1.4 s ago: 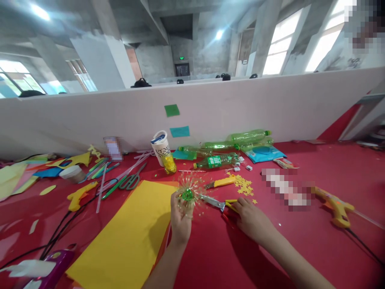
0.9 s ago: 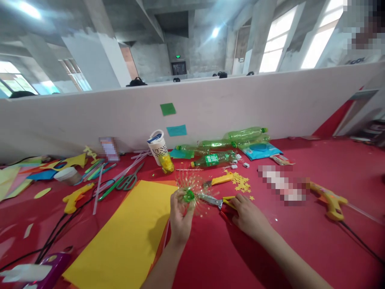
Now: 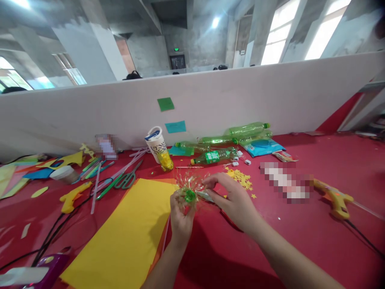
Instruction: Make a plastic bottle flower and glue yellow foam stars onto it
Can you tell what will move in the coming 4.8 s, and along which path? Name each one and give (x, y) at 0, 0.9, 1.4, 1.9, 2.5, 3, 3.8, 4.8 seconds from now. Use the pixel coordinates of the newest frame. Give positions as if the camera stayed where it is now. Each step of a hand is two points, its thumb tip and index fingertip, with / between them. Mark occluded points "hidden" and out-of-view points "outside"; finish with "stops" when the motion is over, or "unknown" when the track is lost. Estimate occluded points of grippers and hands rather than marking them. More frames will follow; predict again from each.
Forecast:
right hand: (208, 190)/(205, 187) (204, 192)/(203, 192) (203, 197)/(199, 195) (204, 195)/(196, 194) (202, 197)/(197, 200) (206, 195)/(203, 198) (207, 195)/(205, 190) (217, 196)/(208, 199)

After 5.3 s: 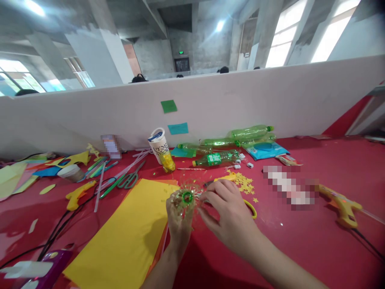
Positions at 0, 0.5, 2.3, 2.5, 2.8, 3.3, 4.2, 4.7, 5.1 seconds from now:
green plastic bottle flower: (188, 197) (186, 195) (164, 193) (165, 191) (166, 192) (167, 192) (171, 189) (174, 191) (184, 201)
scissors with red and yellow handles: (226, 206) (226, 206) hidden hidden hidden hidden (232, 200) (225, 204) (226, 203)
left hand: (193, 203)/(182, 196) (190, 203)/(177, 196) (168, 198)/(161, 187) (168, 197)/(161, 188) (169, 197)/(163, 187) (170, 198)/(162, 188) (169, 194)/(169, 186) (171, 196)/(173, 186) (181, 204)/(182, 192)
right hand: (203, 205)/(200, 204) (214, 197)/(206, 196) unknown

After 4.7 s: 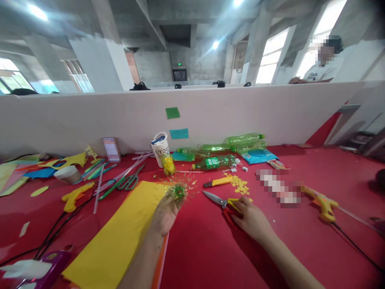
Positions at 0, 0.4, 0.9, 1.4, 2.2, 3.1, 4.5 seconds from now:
green plastic bottle flower: (179, 190) (188, 199) (190, 198) (189, 201) (192, 202) (191, 203) (181, 202)
scissors with red and yellow handles: (224, 204) (226, 202) (226, 204) (226, 207) (238, 221) (238, 221) (236, 211)
left hand: (176, 195)/(177, 186) (186, 202)/(186, 191) (186, 202)/(189, 194) (187, 198)/(192, 198) (189, 201)/(192, 198) (189, 200)/(193, 200) (183, 196)/(182, 205)
right hand: (236, 212)/(231, 204) (234, 207)/(231, 205) (234, 208)/(232, 209) (237, 210)/(234, 210) (205, 196)/(202, 195) (204, 200)/(201, 203) (234, 226)/(235, 219)

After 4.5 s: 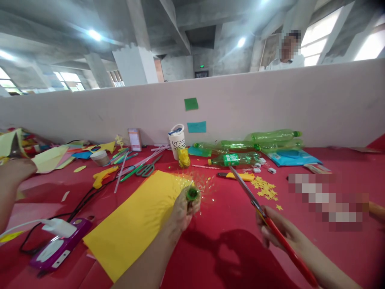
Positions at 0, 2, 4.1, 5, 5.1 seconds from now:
green plastic bottle flower: (192, 193) (197, 189) (204, 194) (205, 195) (208, 198)
scissors with red and yellow handles: (260, 210) (258, 223) (225, 182) stops
yellow hot glue gun: (377, 212) (377, 212) outside (281, 211) (282, 213)
left hand: (195, 187)/(193, 197) (191, 186)/(191, 184) (202, 194)/(203, 189) (203, 194)/(207, 192) (205, 196)/(208, 193)
right hand: (255, 231)/(256, 224) (249, 237)/(259, 245) outside (291, 232)/(289, 231) (297, 235)/(296, 235)

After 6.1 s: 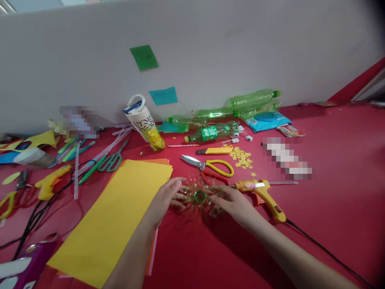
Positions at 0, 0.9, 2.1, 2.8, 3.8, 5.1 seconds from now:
green plastic bottle flower: (200, 196) (195, 187) (193, 193) (193, 194) (193, 195) (190, 193)
left hand: (180, 181)/(186, 181) (176, 186)/(183, 177) (195, 199)/(194, 182) (196, 204)/(196, 190) (195, 205)/(195, 188) (195, 201)/(197, 185)
right hand: (210, 196)/(207, 192) (214, 193)/(217, 192) (217, 202)/(206, 193) (208, 195)/(202, 194) (207, 204)/(196, 206) (224, 224)/(220, 231)

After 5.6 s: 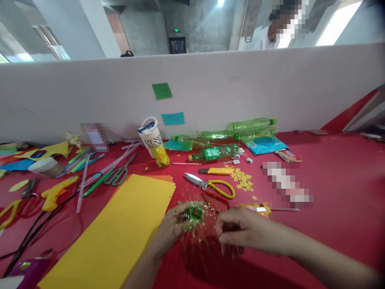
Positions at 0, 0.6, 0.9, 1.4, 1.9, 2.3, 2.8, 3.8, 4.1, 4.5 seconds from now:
left hand: (199, 220)/(201, 208) (196, 219)/(198, 205) (199, 221)/(200, 206) (197, 221)/(199, 206) (196, 221)/(197, 205) (196, 220)/(197, 204) (193, 217)/(193, 201) unknown
right hand: (223, 240)/(223, 243) (221, 218)/(223, 222) (222, 223)/(226, 226) (224, 227)/(228, 227) (226, 227)/(224, 216) (224, 228)/(222, 219) (220, 217)/(216, 221) (207, 219)/(200, 215) (212, 219)/(207, 222) (216, 220)/(215, 224)

